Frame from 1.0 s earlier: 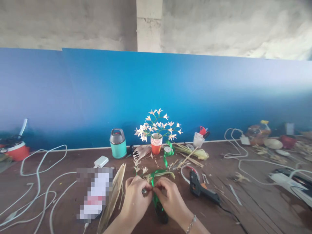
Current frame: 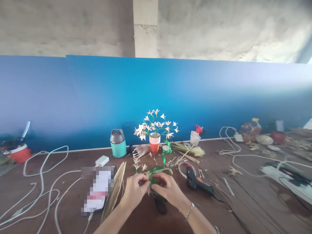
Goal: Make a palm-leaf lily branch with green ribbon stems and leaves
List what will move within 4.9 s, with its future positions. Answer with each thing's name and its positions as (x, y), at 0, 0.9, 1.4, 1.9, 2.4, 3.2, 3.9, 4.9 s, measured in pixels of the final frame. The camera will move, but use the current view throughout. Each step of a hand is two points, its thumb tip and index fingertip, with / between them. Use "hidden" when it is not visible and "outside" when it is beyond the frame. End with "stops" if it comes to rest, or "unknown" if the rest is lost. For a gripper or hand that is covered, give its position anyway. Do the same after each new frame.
black-handled scissors: (158, 201) (158, 201) (158, 201) (158, 195) (162, 192) (160, 189) stops
green satin ribbon: (154, 173) (155, 174) (152, 171) (152, 168) (149, 165) (151, 167) (153, 169) (153, 170)
palm-leaf lily flower: (149, 190) (154, 196) (143, 177) (146, 176) (140, 171) (143, 176) (150, 181) (149, 181)
left hand: (149, 182)/(150, 186) (157, 186)/(155, 192) (142, 170)/(141, 177) (142, 170)/(141, 175) (135, 167)/(134, 168) (141, 171)/(138, 174) (146, 175)/(143, 178) (146, 175)/(143, 179)
right hand: (153, 186)/(151, 182) (154, 183)/(156, 187) (157, 191)/(154, 196) (169, 201)/(159, 192) (159, 197)/(156, 193) (156, 194)/(154, 186) (153, 195)/(150, 186) (154, 193)/(149, 184)

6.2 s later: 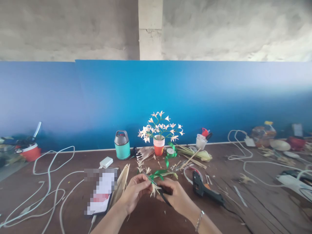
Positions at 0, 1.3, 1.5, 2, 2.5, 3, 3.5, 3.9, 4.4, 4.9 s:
palm-leaf lily flower: (154, 189) (154, 190) (152, 189) (150, 187) (151, 188) (148, 184) (148, 183) (149, 186) (150, 189) (150, 188)
left hand: (151, 181)/(148, 184) (151, 182)/(147, 185) (150, 181)/(146, 183) (147, 179)/(145, 180) (150, 180)/(147, 183) (147, 177)/(144, 179) (145, 176)/(143, 178) (147, 178)/(145, 179) (148, 181)/(146, 182) (147, 181)/(145, 180)
right hand: (156, 197)/(154, 189) (155, 198)/(154, 189) (156, 192)/(157, 183) (159, 196)/(157, 191) (159, 194)/(159, 192) (156, 198)/(158, 193) (156, 200)/(158, 194) (156, 201)/(157, 195) (161, 200)/(159, 195) (163, 198)/(160, 197)

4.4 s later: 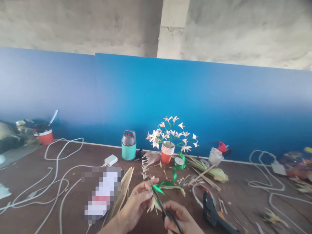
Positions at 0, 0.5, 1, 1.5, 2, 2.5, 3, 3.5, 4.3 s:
black-handled scissors: (163, 210) (164, 209) (166, 209) (176, 214) (161, 225) (159, 230) stops
green satin ribbon: (160, 187) (162, 186) (162, 186) (160, 187) (167, 184) stops
palm-leaf lily flower: (154, 203) (154, 202) (154, 202) (151, 197) (146, 189) (155, 200) (162, 192) (160, 197) (157, 200)
left hand: (152, 194)/(150, 194) (151, 193)/(149, 192) (151, 193)/(149, 193) (149, 190)/(147, 189) (145, 185)/(145, 180) (152, 191)/(156, 191) (156, 192)/(155, 203) (158, 193)/(154, 200) (157, 191)/(154, 197)
right hand: (166, 222)/(163, 212) (169, 220)/(164, 215) (168, 217)/(165, 212) (167, 217)/(169, 206) outside/(163, 226) (163, 205)/(157, 195) (161, 195)/(159, 202) (162, 201)/(155, 199) (161, 202)/(154, 201)

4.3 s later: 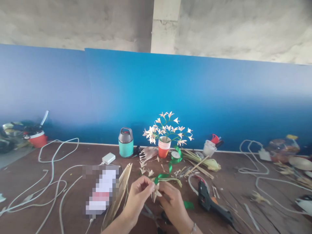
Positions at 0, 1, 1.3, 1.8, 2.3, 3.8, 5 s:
palm-leaf lily flower: (156, 192) (160, 185) (159, 185) (161, 181) (162, 167) (150, 172) (151, 185)
left hand: (155, 183)/(153, 189) (158, 187)/(153, 192) (156, 186)/(156, 194) (157, 187)/(153, 195) (148, 184)/(150, 190) (146, 184)/(149, 187) (151, 188)/(151, 190)
right hand: (159, 193)/(153, 193) (161, 191)/(157, 192) (161, 190)/(158, 190) (161, 186)/(161, 191) (162, 172)/(163, 176) (155, 176)/(152, 179) (155, 192)/(151, 193)

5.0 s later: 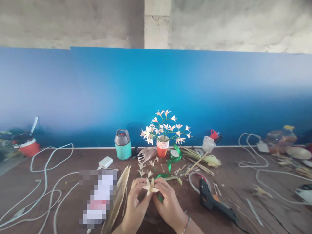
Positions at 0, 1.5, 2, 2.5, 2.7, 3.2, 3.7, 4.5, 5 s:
palm-leaf lily flower: (150, 188) (139, 177) (139, 176) (139, 176) (139, 175) (139, 174) (151, 164) (158, 165) (159, 165)
thin binding thread: hidden hidden hidden hidden (168, 174) (185, 143) (178, 136) (162, 162) (162, 161)
left hand: (150, 192)/(151, 194) (143, 183)/(142, 183) (142, 183)/(141, 183) (142, 182)/(141, 181) (142, 182)/(141, 181) (144, 180)/(143, 181) (157, 172)/(153, 177) (161, 170)/(161, 176) (162, 171)/(162, 178)
right hand: (155, 195)/(151, 196) (179, 173)/(175, 172) (175, 183)/(174, 186) (173, 187)/(172, 186) (175, 177)/(172, 179) (189, 145)/(186, 145) (187, 134)/(183, 136) (159, 162)/(160, 168) (161, 161)/(162, 164)

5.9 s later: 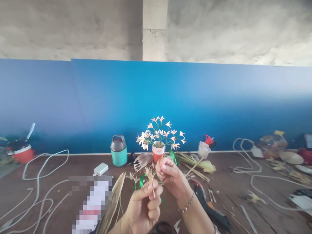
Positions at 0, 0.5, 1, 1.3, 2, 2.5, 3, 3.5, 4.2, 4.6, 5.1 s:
palm-leaf lily flower: (151, 176) (151, 176) (154, 177) (157, 179) (138, 159) (138, 158) (139, 160) (140, 158) (134, 157) stops
thin binding thread: (156, 172) (157, 170) (160, 167) (164, 165) (151, 178) (153, 174) hidden hidden hidden hidden hidden
left hand: (152, 187)/(151, 190) (154, 186)/(153, 189) (158, 187)/(155, 191) (161, 188)/(155, 195) (141, 164)/(141, 167) (142, 164)/(142, 167) (138, 165)/(139, 163) (143, 163)/(139, 168) (137, 159)/(138, 162) (134, 158)/(135, 159) (135, 159)/(137, 162)
right hand: (161, 167)/(164, 169) (163, 164)/(166, 164) (166, 159)/(167, 159) (169, 156)/(171, 157) (159, 190)/(159, 190) (161, 189)/(161, 190) (167, 171)/(163, 161) (163, 173)/(161, 173) (158, 182)/(157, 183) (156, 191)/(154, 191) (154, 190)/(152, 189)

